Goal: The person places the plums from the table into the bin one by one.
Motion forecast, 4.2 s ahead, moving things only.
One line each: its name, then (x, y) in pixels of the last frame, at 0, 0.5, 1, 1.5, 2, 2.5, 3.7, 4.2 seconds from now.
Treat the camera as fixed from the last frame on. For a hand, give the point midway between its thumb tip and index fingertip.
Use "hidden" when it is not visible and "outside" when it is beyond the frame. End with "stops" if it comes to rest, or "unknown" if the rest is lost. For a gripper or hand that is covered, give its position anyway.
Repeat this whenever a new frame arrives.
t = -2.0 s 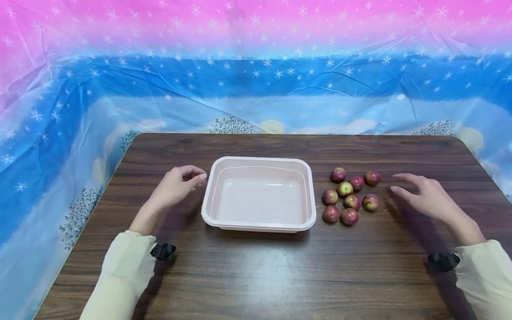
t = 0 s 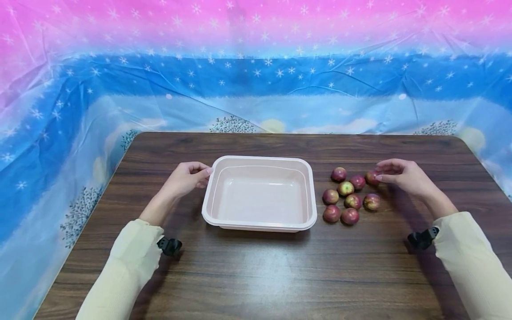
red plum: (373, 179) (373, 179) (373, 178) (372, 169) (362, 155) (345, 150) (298, 170) (290, 194)
right hand: (365, 170) (364, 171) (364, 172) (364, 164) (354, 150) (337, 146) (292, 166) (291, 168)

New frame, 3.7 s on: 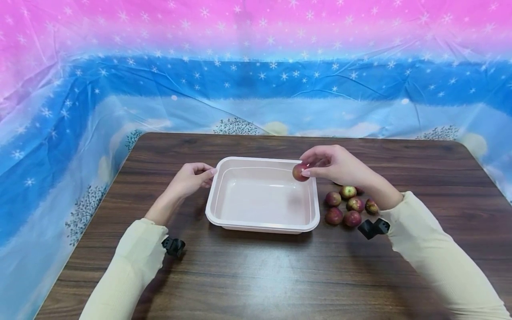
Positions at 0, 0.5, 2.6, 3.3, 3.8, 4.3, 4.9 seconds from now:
red plum: (301, 172) (293, 196) stops
right hand: (295, 168) (295, 169) (355, 176) (362, 191) (363, 197) stops

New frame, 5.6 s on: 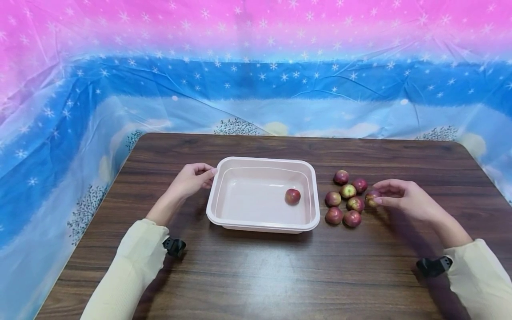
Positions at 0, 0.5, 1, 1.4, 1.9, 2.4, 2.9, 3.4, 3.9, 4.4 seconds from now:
red and yellow plum: (373, 199) (370, 189) (364, 179) (354, 171) (338, 165) (323, 163) (307, 171) (303, 180) (243, 195) (243, 195)
right hand: (363, 192) (360, 182) (354, 173) (345, 166) (329, 161) (314, 159) (299, 168) (296, 175) (297, 176) (309, 172)

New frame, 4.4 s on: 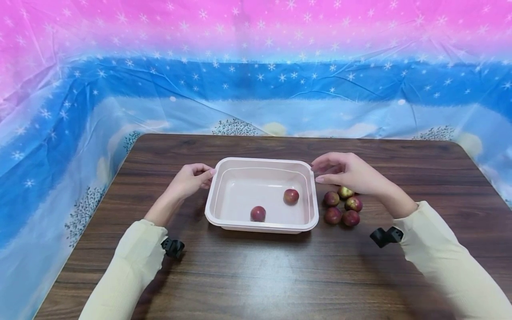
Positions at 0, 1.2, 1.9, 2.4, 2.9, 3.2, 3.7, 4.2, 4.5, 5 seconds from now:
dark red plum: (358, 187) (358, 187) (358, 187) (359, 186) (358, 186) (358, 186) (358, 187) (359, 185) (361, 182) (362, 174)
right hand: (307, 173) (348, 172) (350, 177) (349, 179) (349, 180) (349, 180) (349, 180) (351, 180) (352, 176) (354, 169)

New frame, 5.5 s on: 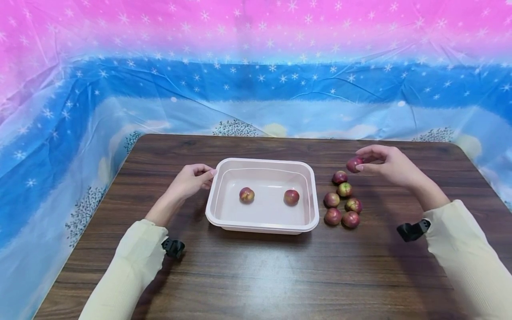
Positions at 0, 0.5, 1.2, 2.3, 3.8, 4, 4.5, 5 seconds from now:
dark red plum: (354, 164) (339, 158) (319, 161) (233, 216) stops
right hand: (346, 161) (332, 156) (311, 158) (296, 173) (337, 173) (344, 178) (351, 191) (349, 198)

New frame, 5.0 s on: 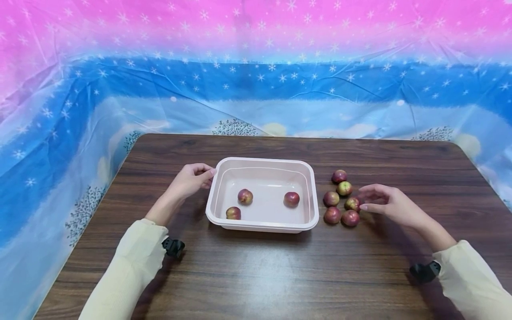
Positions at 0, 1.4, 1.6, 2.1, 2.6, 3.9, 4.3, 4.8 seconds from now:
red and yellow plum: (353, 205) (353, 205) (354, 204) (358, 195) (352, 181) (322, 169) (310, 171) (299, 180)
right hand: (349, 197) (346, 198) (347, 197) (350, 189) (346, 176) (316, 164) (305, 167) (295, 174)

